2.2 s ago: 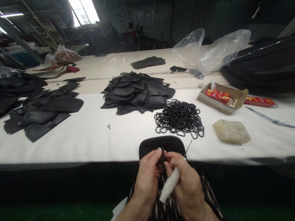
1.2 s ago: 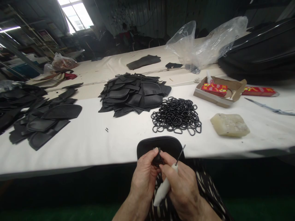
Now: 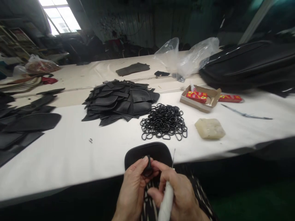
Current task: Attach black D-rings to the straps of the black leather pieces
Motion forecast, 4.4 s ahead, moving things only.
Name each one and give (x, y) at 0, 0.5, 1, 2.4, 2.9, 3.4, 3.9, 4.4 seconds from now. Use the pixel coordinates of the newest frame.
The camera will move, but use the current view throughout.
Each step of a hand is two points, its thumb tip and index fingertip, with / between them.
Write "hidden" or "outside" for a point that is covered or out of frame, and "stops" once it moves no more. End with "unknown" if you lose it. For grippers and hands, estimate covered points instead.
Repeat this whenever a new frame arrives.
black leather piece with strap and D-ring: (148, 156) (152, 148) (153, 147) (154, 152) (156, 155) (151, 152) (150, 151) (148, 151)
awl with white wrapped handle: (167, 198) (259, 172) (239, 147) (185, 182) (179, 199) (174, 194) (170, 189) (160, 189)
left hand: (149, 159)/(150, 161) (153, 151)/(156, 149) (154, 150)/(157, 150) (153, 152)/(158, 155) (155, 154)/(159, 159) (147, 151)/(152, 155) (147, 151)/(151, 154) (147, 153)/(151, 157)
right hand: (152, 190)/(159, 188) (232, 146)/(223, 147) (221, 132)/(221, 140) (166, 170)/(165, 169) (165, 179)/(167, 192) unknown

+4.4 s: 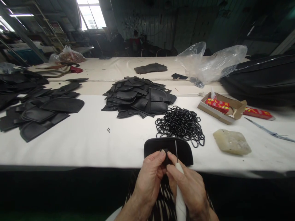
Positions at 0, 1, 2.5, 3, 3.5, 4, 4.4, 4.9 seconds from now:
black leather piece with strap and D-ring: (168, 150) (170, 168) (164, 174) (164, 176) (168, 180) (167, 182) (167, 183) (169, 177)
awl with white wrapped handle: (180, 190) (197, 182) (189, 201) (186, 199) (189, 195) (190, 195) (188, 195) (195, 196)
left hand: (166, 152)/(170, 157) (170, 168)/(176, 180) (167, 174)/(171, 193) (163, 172)/(166, 189) (161, 174)/(164, 194) (162, 176)/(161, 195) (161, 175)/(161, 193) (156, 170)/(169, 180)
right hand: (172, 172)/(167, 167) (185, 166)/(182, 164) (179, 182)/(175, 181) (176, 180)/(173, 181) (178, 179)/(175, 180) (179, 180)/(176, 180) (180, 178)/(175, 178) (179, 175)/(179, 175)

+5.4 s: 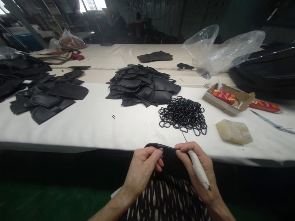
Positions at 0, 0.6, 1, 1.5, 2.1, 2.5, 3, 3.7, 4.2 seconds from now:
black leather piece with strap and D-ring: (170, 161) (167, 162) (166, 163) (163, 165) (162, 168) (161, 174) (160, 174) (160, 172) (158, 168)
awl with white wrapped handle: (197, 167) (196, 164) (194, 164) (194, 165) (196, 156) (189, 156) (188, 157) (193, 157) (192, 163)
left hand: (164, 150)/(164, 163) (164, 146)/(167, 146) (164, 145)/(165, 147) (159, 145)/(160, 143) (154, 144)/(154, 141) (158, 150)/(158, 141) (158, 150)/(155, 140) (153, 155)/(157, 144) (154, 154)/(158, 143)
right hand: (179, 152)/(180, 153) (179, 151)/(180, 153) (178, 150)/(178, 152) (177, 149)/(178, 151) (177, 147)/(179, 150) (170, 147)/(173, 151) (169, 148)/(171, 151) (174, 147)/(178, 149) (173, 149)/(179, 149)

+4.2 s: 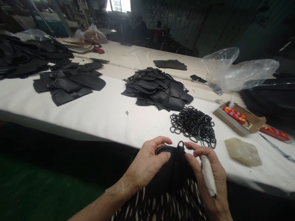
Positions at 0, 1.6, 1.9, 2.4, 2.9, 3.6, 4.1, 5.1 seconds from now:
black leather piece with strap and D-ring: (172, 170) (171, 157) (175, 160) (181, 146) (182, 139) (177, 142) stops
awl with white wrapped handle: (207, 172) hidden (194, 204) (215, 177) (210, 170) (191, 175) (191, 176) (186, 170)
left hand: (171, 155)/(174, 146) (174, 166)/(179, 189) (178, 164)/(179, 168) (181, 148)/(186, 154) (183, 143)/(188, 149) (183, 154)/(193, 153) (183, 157)/(185, 161) (183, 149)/(187, 152)

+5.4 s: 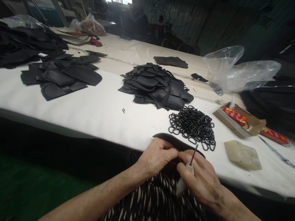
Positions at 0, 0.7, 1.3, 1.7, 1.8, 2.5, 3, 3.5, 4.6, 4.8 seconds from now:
awl with white wrapped handle: (185, 177) (184, 176) (185, 174) (182, 174) (182, 174) (182, 179) (190, 175) (187, 174) (191, 178) (195, 173)
left hand: (178, 155)/(183, 161) (175, 154)/(172, 159) (178, 149)/(179, 161) (177, 149)/(177, 159) (177, 151)/(177, 159) (175, 150)/(172, 157) (177, 148)/(179, 154) (177, 146)/(181, 153) stops
right hand: (185, 167)/(178, 170) (185, 169)/(177, 171) (192, 167)/(180, 162) (187, 164)/(179, 168) (185, 164)/(178, 170) (180, 166)/(179, 174) (187, 161)/(185, 162) (190, 167)/(180, 163) (185, 160)/(187, 168) (188, 155)/(191, 163)

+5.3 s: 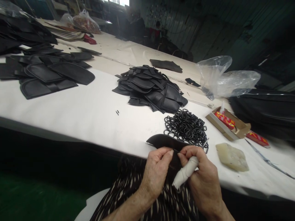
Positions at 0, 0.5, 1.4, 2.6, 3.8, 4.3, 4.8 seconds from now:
black leather piece with strap and D-ring: (171, 146) (170, 146) (168, 145) (168, 145) (178, 162) stops
awl with white wrapped handle: (187, 171) (185, 173) (181, 170) (183, 170) (195, 197) (191, 196) (190, 200)
left hand: (174, 151)/(178, 161) (174, 151)/(177, 163) (172, 150)/(177, 162) (175, 153)/(176, 158) (179, 166)/(180, 167) (185, 170)/(181, 166) (184, 168)/(184, 174)
right hand: (182, 156)/(183, 158) (183, 157)/(183, 161) (181, 155)/(179, 161) (179, 155)/(180, 160) (189, 175)/(191, 183) (187, 175)/(191, 187) (188, 178)/(194, 195)

